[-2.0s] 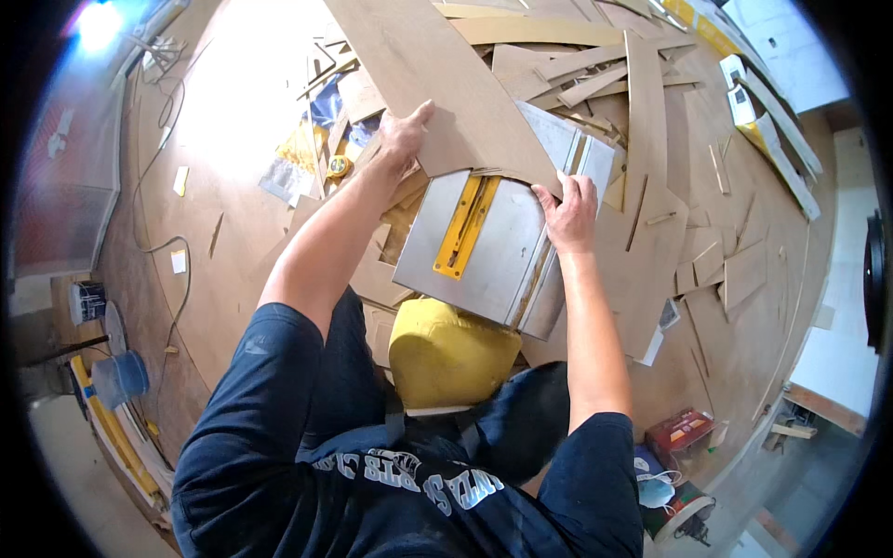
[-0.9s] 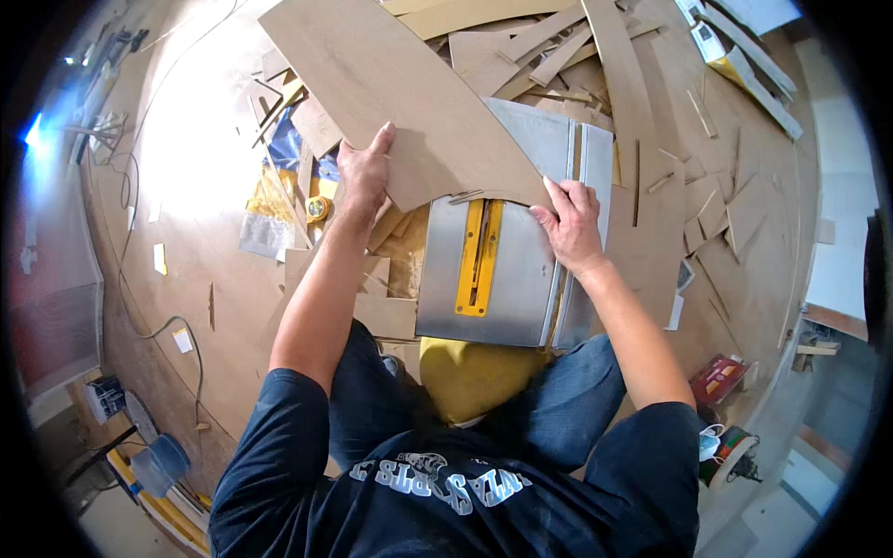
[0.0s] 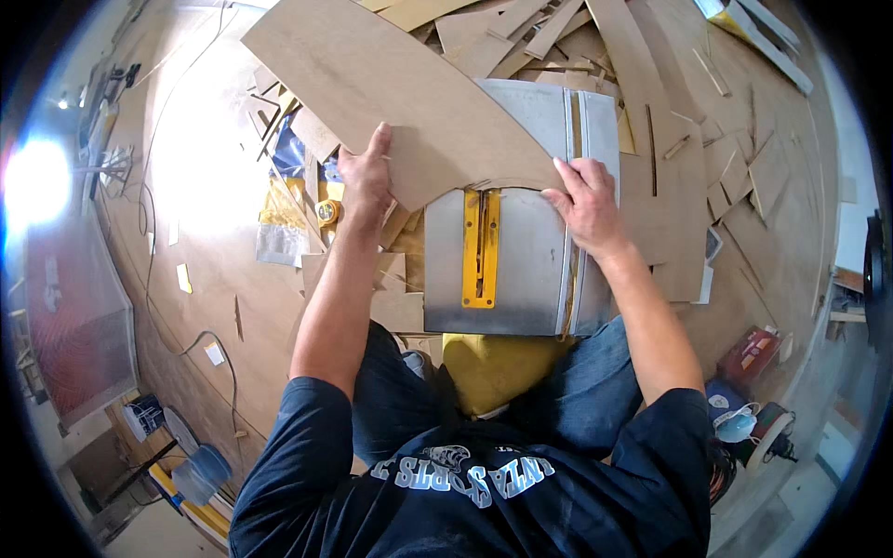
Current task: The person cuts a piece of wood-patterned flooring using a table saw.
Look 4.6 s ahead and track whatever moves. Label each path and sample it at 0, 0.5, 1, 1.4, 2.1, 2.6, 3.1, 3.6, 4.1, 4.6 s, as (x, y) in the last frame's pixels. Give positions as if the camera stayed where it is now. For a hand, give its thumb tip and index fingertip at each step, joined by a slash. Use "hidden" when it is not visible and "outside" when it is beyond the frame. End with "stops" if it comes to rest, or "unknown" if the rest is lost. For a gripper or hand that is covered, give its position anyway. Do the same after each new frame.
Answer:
wood-patterned flooring plank with curved cutout: (388, 98) (387, 100) (399, 102) (396, 101) (382, 111) (387, 115) (391, 115) (398, 113) stops
left hand: (383, 127)/(362, 132) (381, 130)/(361, 132) (407, 132)/(377, 137) (399, 130)/(374, 135) (366, 137)/(347, 138) (375, 139)/(354, 139) (385, 138)/(361, 145) (395, 136)/(370, 144) stops
right hand: (543, 195)/(555, 159) (551, 192)/(555, 157) (573, 186)/(577, 153) (567, 191)/(571, 156) (535, 192)/(539, 156) (548, 194)/(550, 159) (559, 187)/(560, 152) (569, 181)/(569, 148) stops

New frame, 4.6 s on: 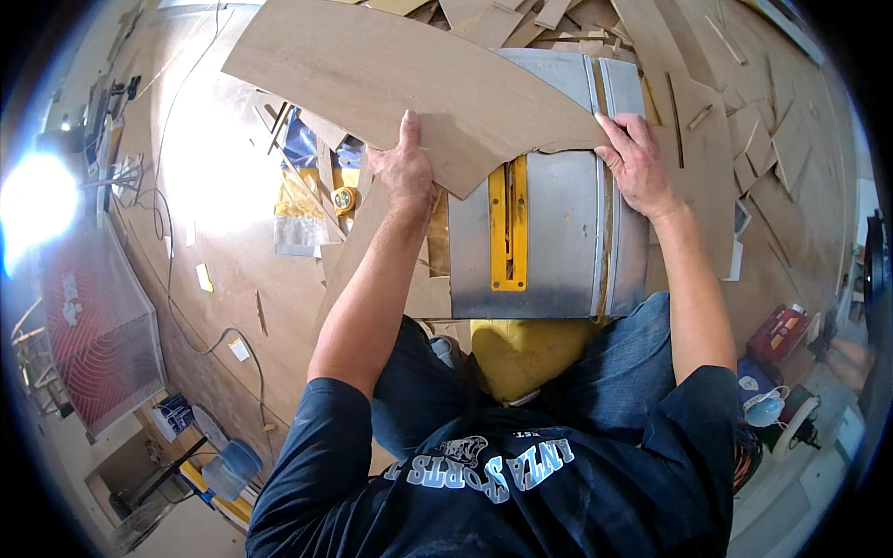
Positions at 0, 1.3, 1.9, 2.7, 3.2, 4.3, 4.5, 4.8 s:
wood-patterned flooring plank with curved cutout: (410, 88) (400, 93) (385, 96) (367, 97) (373, 102) (397, 96) (394, 95) (386, 95)
left hand: (412, 113)/(385, 119) (397, 121)/(376, 126) (376, 124)/(358, 124) (347, 127)/(333, 128) (354, 129)/(342, 128) (378, 126)/(360, 124) (375, 126)/(356, 123) (360, 127)/(349, 125)
right hand: (599, 149)/(598, 115) (586, 162)/(585, 125) (563, 168)/(565, 130) (545, 167)/(540, 134) (560, 165)/(554, 133) (583, 167)/(577, 135) (580, 171)/(574, 137) (562, 171)/(559, 137)

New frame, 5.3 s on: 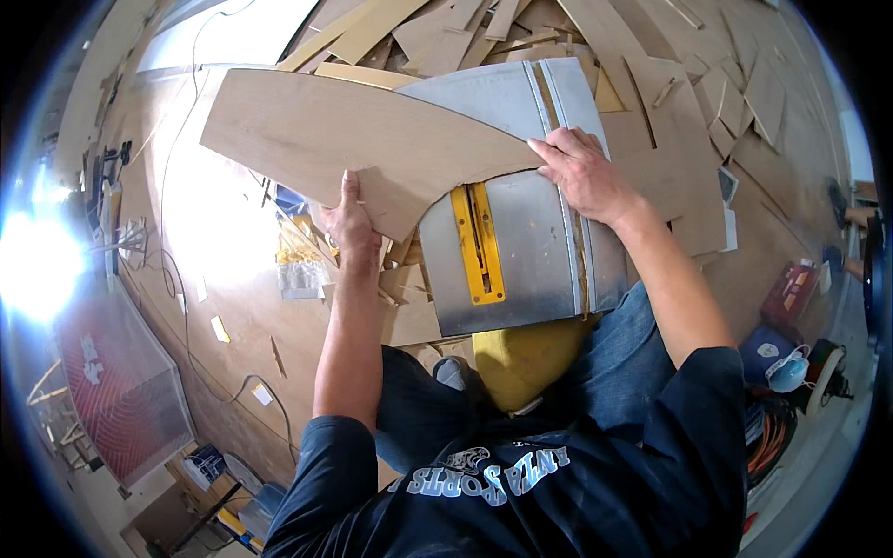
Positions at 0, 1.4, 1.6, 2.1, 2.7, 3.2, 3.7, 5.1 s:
wood-patterned flooring plank with curved cutout: (361, 144) (335, 153) (341, 154) (341, 154) (346, 149) (352, 148) (344, 152) (368, 139)
left hand: (349, 173)/(334, 175) (323, 185)/(313, 184) (327, 188)/(318, 188) (330, 186)/(316, 188) (334, 184)/(321, 186) (338, 181)/(323, 182) (331, 183)/(317, 186) (360, 165)/(345, 171)
right hand: (542, 173)/(531, 143) (508, 183)/(495, 153) (513, 180)/(501, 151) (518, 184)/(504, 153) (530, 183)/(514, 154) (535, 187)/(519, 156) (527, 185)/(513, 155) (565, 164)/(547, 135)

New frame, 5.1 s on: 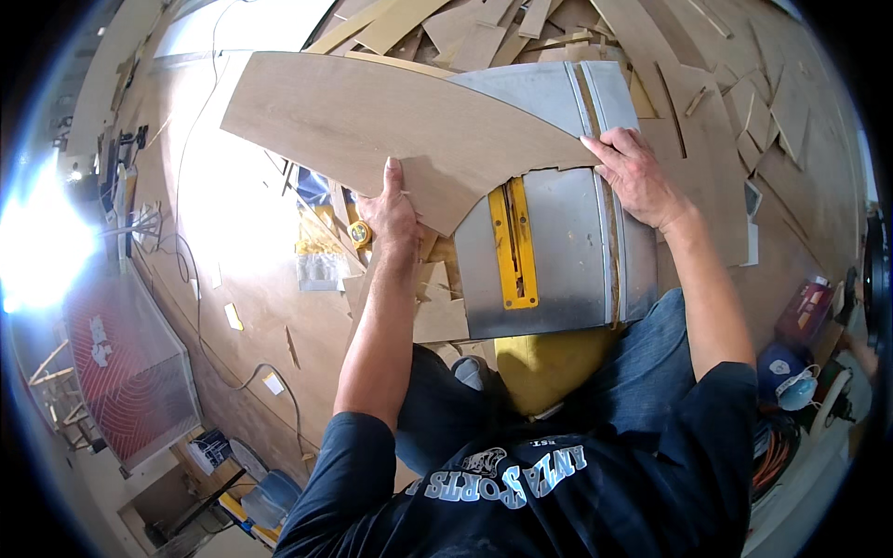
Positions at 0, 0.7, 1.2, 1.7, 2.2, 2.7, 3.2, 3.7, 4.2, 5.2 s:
wood-patterned flooring plank with curved cutout: (400, 131) (398, 136) (396, 138) (396, 138) (382, 144) (373, 150) (372, 154) (376, 155) (387, 148) (402, 139)
left hand: (391, 158)/(374, 163) (384, 165)/(365, 170) (381, 167)/(365, 170) (377, 169)/(357, 169) (364, 174)/(349, 177) (353, 184)/(340, 184) (353, 185)/(337, 183) (357, 186)/(344, 186) (368, 178)/(353, 181) (384, 169)/(367, 176)
right hand: (601, 170)/(584, 138) (592, 177)/(576, 146) (586, 180)/(572, 149) (582, 181)/(568, 151) (565, 187)/(552, 157) (551, 188)/(536, 158) (553, 187)/(537, 158) (559, 186)/(544, 157) (574, 181)/(558, 152) (593, 168)/(578, 140)

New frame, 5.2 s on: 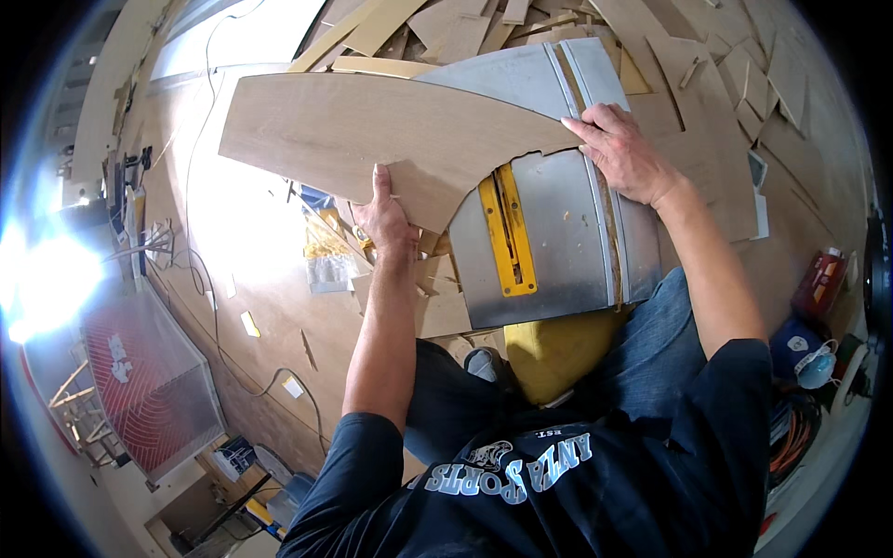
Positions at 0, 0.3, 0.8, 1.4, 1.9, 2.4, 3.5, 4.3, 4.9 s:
wood-patterned flooring plank with curved cutout: (392, 137) (396, 135) (401, 130) (407, 122) (408, 120) (396, 130) (388, 137) (382, 143) (374, 148)
left hand: (379, 167)/(365, 175) (383, 160)/(365, 170) (390, 155)/(369, 164) (394, 149)/(374, 158) (398, 145)/(377, 153) (387, 154)/(369, 165) (376, 167)/(364, 170) (366, 173)/(352, 175) (359, 179)/(350, 181)
right hand: (586, 148)/(567, 121) (589, 145)/(569, 118) (599, 140)/(578, 112) (603, 133)/(583, 105) (606, 133)/(584, 104) (594, 145)/(577, 117) (581, 156)/(564, 127) (568, 165)/(552, 137) (561, 169)/(543, 143)

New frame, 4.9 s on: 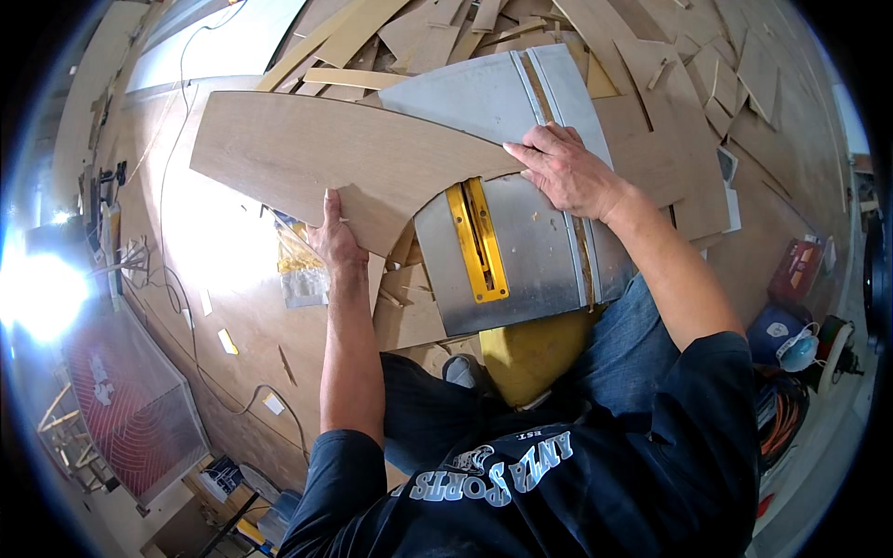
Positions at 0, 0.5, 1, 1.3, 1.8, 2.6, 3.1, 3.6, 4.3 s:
left hand: (331, 192)/(322, 194) (336, 188)/(324, 189) (340, 187)/(321, 195) (340, 186)/(321, 193) (335, 190)/(324, 191) (333, 192)/(321, 197) (325, 197)/(314, 200) (319, 204)/(305, 204) (330, 199)/(315, 201)
right hand: (529, 175)/(511, 150) (534, 170)/(517, 143) (538, 168)/(521, 140) (538, 170)/(521, 142) (535, 173)/(516, 146) (529, 176)/(511, 149) (518, 179)/(499, 152) (508, 180)/(489, 154) (524, 176)/(505, 151)

